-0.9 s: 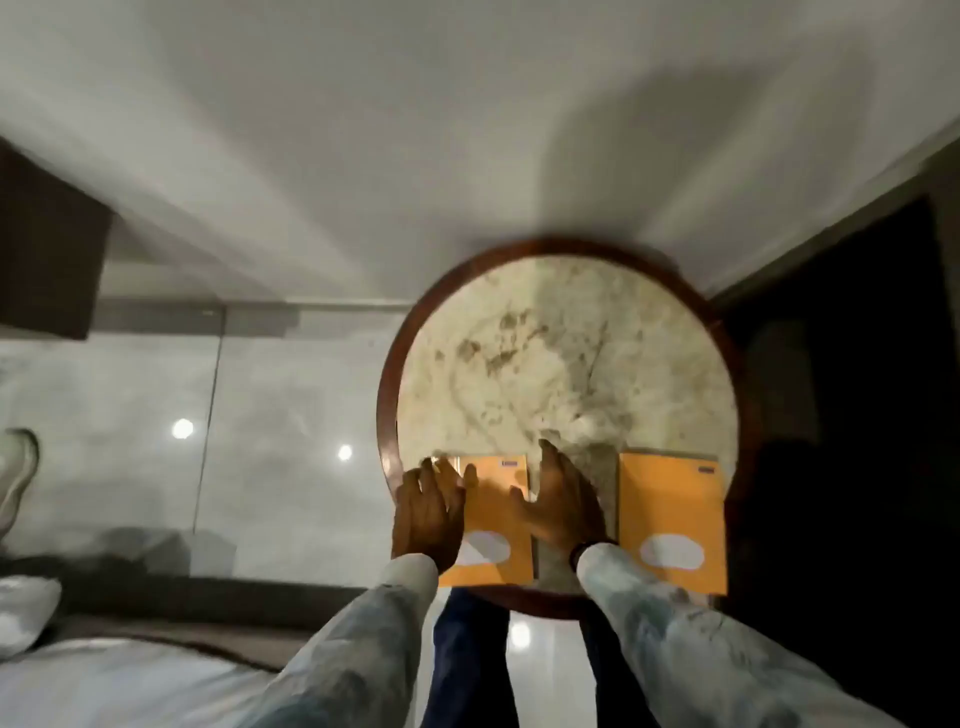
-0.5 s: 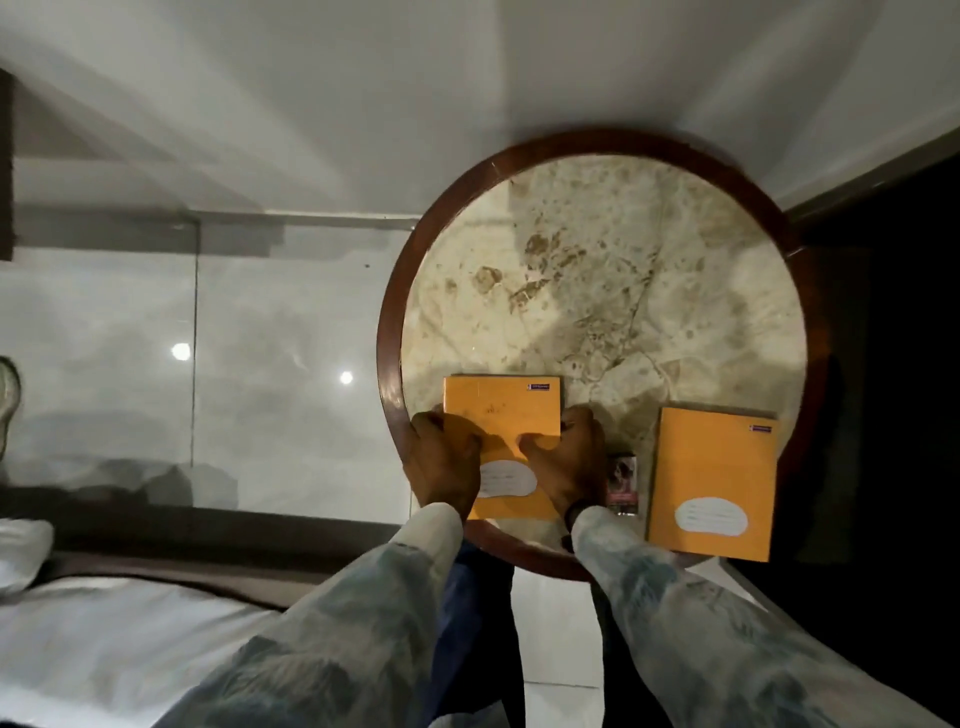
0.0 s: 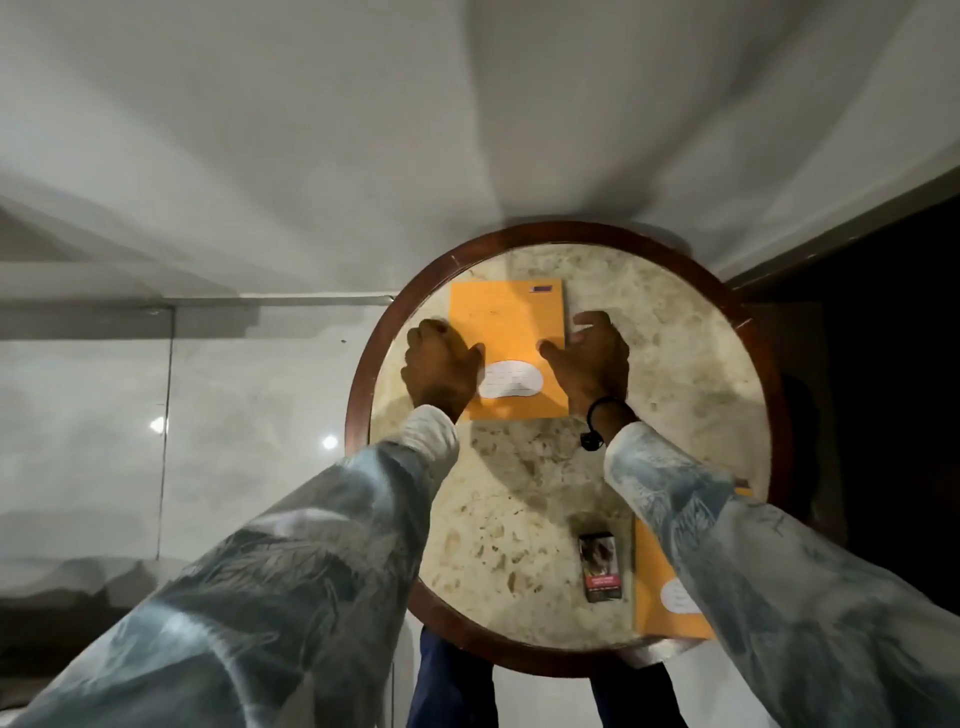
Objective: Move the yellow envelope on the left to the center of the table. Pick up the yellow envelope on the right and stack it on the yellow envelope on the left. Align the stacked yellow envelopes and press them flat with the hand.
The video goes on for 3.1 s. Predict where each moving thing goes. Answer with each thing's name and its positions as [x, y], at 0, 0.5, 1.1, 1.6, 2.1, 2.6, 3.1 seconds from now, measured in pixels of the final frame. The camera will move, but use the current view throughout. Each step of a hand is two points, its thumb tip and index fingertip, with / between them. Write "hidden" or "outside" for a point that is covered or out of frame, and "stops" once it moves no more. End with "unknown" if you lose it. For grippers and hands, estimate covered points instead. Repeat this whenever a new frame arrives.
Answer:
yellow envelope with white label: [509, 347] [540, 361] [540, 361] [540, 361] [528, 261] hidden hidden
yellow envelope with white label: [660, 578] [723, 573] [705, 470] [517, 361] [522, 332] [514, 334] [519, 341]
left hand: [480, 345]/[443, 334] [676, 565]/[642, 534] [660, 439]/[618, 436] [494, 353]/[452, 341] [503, 333]/[474, 300] [494, 337]/[454, 317] [555, 348]/[518, 293]
right hand: [540, 347]/[570, 329] [725, 568]/[771, 539] [703, 489]/[732, 464] [538, 387]/[562, 377] [552, 315]/[566, 297] [544, 324]/[559, 320] [576, 409]/[595, 389]

